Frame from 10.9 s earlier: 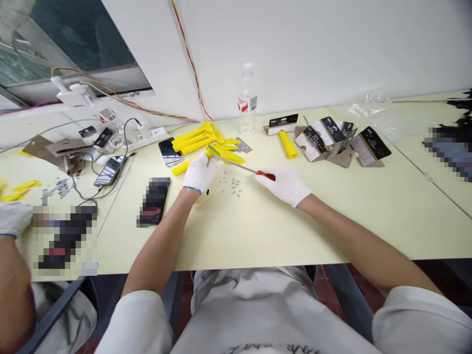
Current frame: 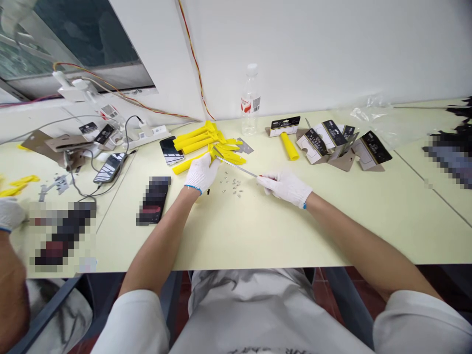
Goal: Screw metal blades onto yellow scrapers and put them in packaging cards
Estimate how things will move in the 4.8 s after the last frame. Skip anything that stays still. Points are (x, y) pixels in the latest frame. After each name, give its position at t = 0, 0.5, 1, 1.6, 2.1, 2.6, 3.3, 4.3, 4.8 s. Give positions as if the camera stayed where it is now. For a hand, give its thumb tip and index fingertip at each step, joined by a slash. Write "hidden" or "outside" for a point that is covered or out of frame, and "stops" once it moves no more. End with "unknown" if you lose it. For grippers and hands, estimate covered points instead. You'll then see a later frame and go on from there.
red-handled screwdriver: (254, 175) (254, 177) (255, 178) (256, 178) (258, 168) (273, 163) (269, 166) stops
yellow scraper with blade: hidden hidden (215, 152) (216, 152) (218, 152) (200, 157) (217, 158) (222, 154) (247, 188)
black and white packaging card: (313, 146) (313, 146) (313, 146) (313, 146) (313, 146) (313, 146) (308, 146) (244, 181) (235, 167)
right hand: (255, 179)/(267, 192) (257, 178)/(258, 190) (257, 177)/(258, 190) (258, 176)/(259, 190) (260, 171)/(264, 184) (278, 167)/(282, 170) (305, 150)/(313, 145) (243, 165)/(247, 167) (244, 155)/(240, 159)

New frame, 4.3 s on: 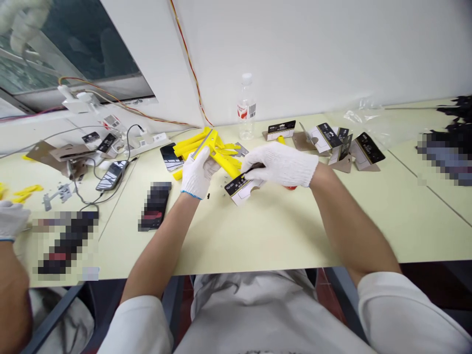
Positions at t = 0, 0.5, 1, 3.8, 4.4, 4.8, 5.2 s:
yellow scraper with blade: (221, 159) (246, 192) (253, 176) (277, 142) stops
black and white packaging card: (242, 185) (234, 172) (259, 144) (288, 132) stops
yellow plastic scraper: (178, 174) (178, 174) (178, 174) (202, 153) (202, 153) (216, 155) (223, 159)
left hand: (211, 146)/(210, 145) (234, 160)/(231, 161) (209, 142)/(216, 150) (203, 158)/(200, 150) (200, 159)/(199, 151) (209, 163)/(211, 153) (217, 166)/(217, 159)
right hand: (241, 170)/(245, 171) (242, 159)/(238, 163) (259, 136)/(265, 142) unknown

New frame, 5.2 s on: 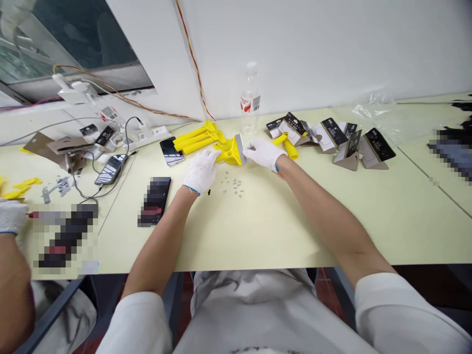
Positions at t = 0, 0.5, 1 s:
left hand: (218, 162)/(219, 154) (220, 161)/(220, 156) (227, 166)/(222, 156)

